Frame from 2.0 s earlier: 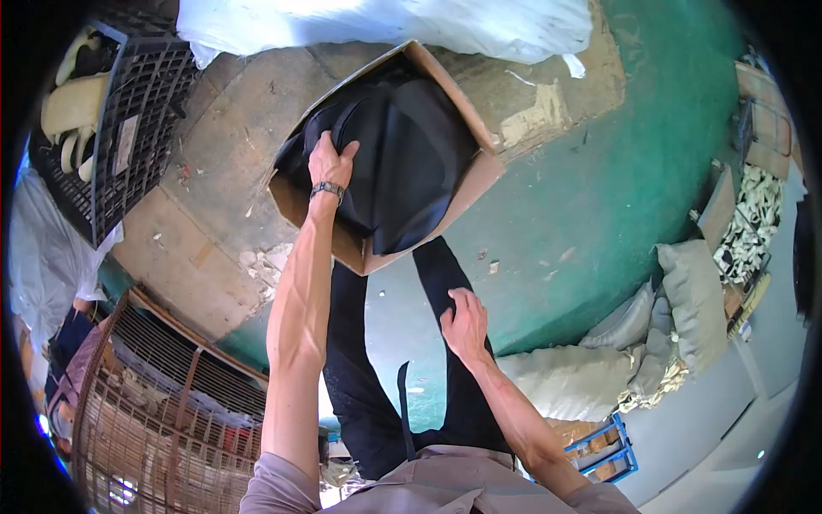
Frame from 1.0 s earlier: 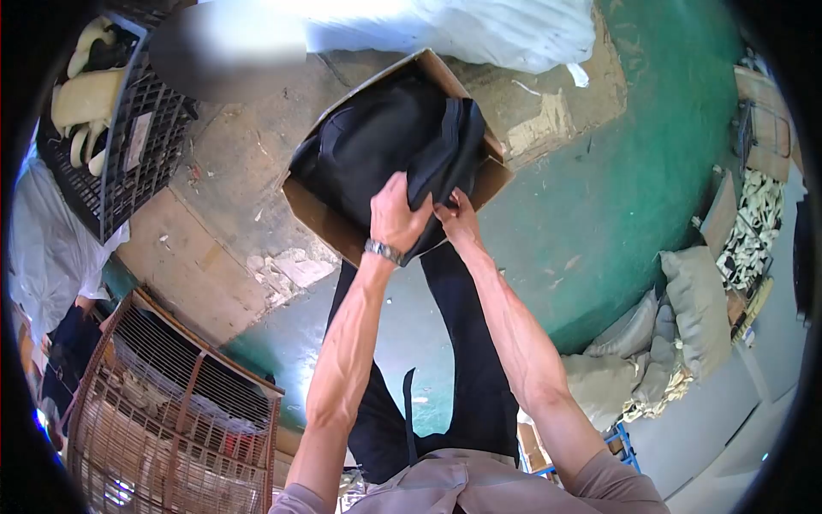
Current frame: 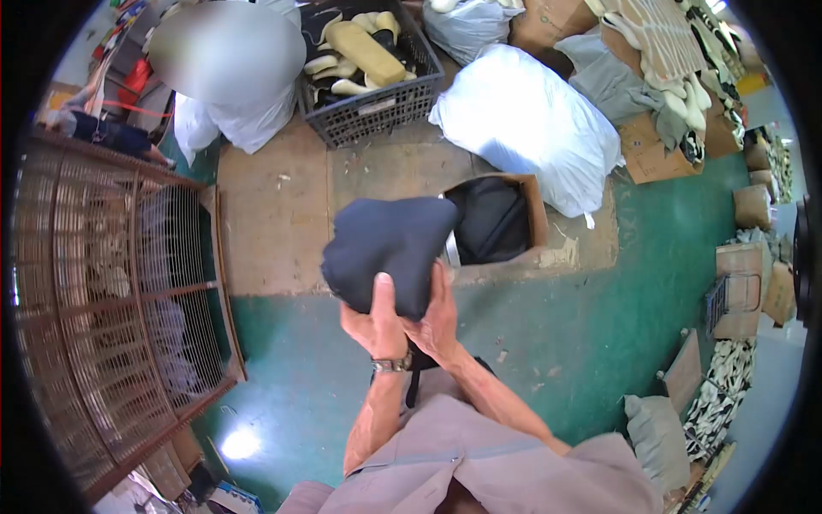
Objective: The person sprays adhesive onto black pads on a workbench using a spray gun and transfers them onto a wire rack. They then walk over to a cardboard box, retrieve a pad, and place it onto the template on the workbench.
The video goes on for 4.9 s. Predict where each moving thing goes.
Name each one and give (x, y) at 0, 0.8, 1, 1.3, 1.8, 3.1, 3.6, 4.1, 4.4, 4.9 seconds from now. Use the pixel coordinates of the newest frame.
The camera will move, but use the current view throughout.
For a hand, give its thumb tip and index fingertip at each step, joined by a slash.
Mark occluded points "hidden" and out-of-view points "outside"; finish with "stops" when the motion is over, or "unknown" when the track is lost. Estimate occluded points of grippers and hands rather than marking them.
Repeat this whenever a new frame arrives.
stack of black pads: (388, 251) (279, 366) (268, 362) (263, 370) (270, 424) outside (154, 513) (127, 482) (119, 479) (106, 470)
open white and blue cardboard box: (492, 221) (481, 224) (472, 226) (429, 253) (362, 296) hidden hidden hidden hidden hidden
left hand: (382, 277)/(364, 267) (257, 382)/(255, 383) (250, 386)/(249, 388) (250, 389)/(245, 391) (266, 449)/(263, 444) outside (151, 512)/(153, 513) (125, 482)/(129, 483) (117, 478)/(120, 480) (104, 469)/(106, 471)
right hand: (396, 313)/(439, 267) (447, 254)/(457, 256) (430, 255)/(440, 256) (382, 279)/(387, 282) (321, 356)/(321, 349) outside (152, 504)/(145, 505) (125, 476)/(121, 476) (117, 473)/(114, 473) (105, 461)/(102, 461)

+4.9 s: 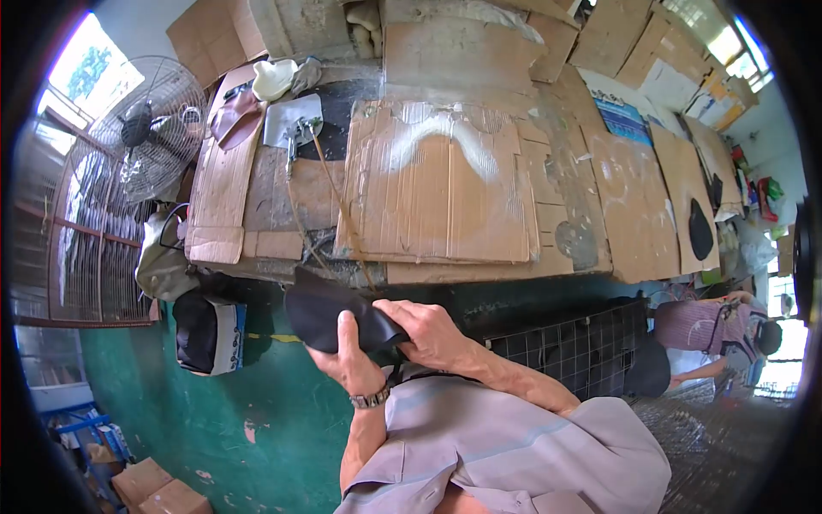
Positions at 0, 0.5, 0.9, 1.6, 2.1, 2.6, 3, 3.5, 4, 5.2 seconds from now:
stack of black pads: (340, 317) (433, 181) (429, 184) (428, 189) (432, 186) (432, 186) (435, 178) (437, 190) stops
left hand: (344, 312)/(323, 303) (435, 182)/(415, 181) (425, 224)/(421, 239) (381, 212)/(365, 213) (396, 216)/(382, 220) (400, 219)/(390, 228) (428, 212)/(447, 225) (406, 202)/(392, 205) (402, 196)/(387, 200) (301, 169)/(289, 177)
right hand: (400, 335)/(382, 300) (465, 160)/(460, 161) (464, 164)/(455, 163) (464, 165)/(469, 167) (470, 160)/(469, 155) (481, 182)/(488, 185) (480, 182)/(481, 185) (486, 203)/(491, 209) (484, 202)/(492, 204) (461, 289)/(474, 286)

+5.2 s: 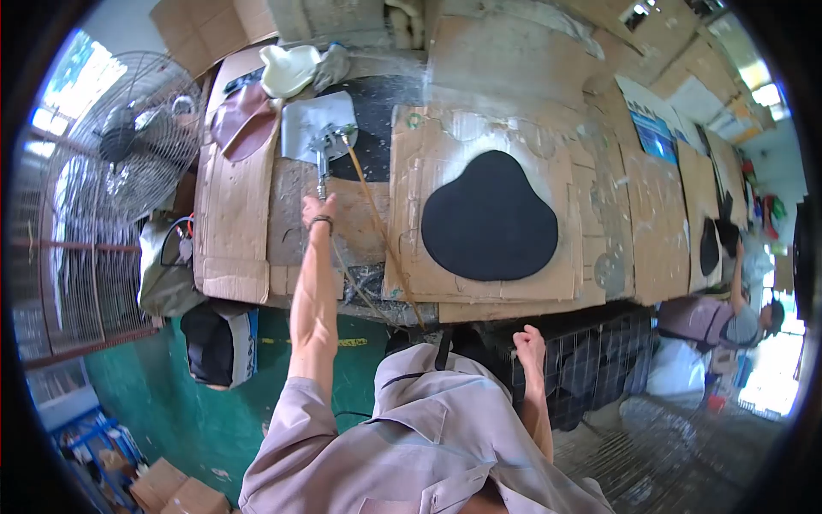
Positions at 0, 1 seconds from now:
metal spray gun with hose: (326, 149) (644, 359)
left hand: (335, 193)/(319, 200) (539, 335)/(546, 318)
right hand: (516, 333)/(525, 326) (634, 373)/(636, 357)

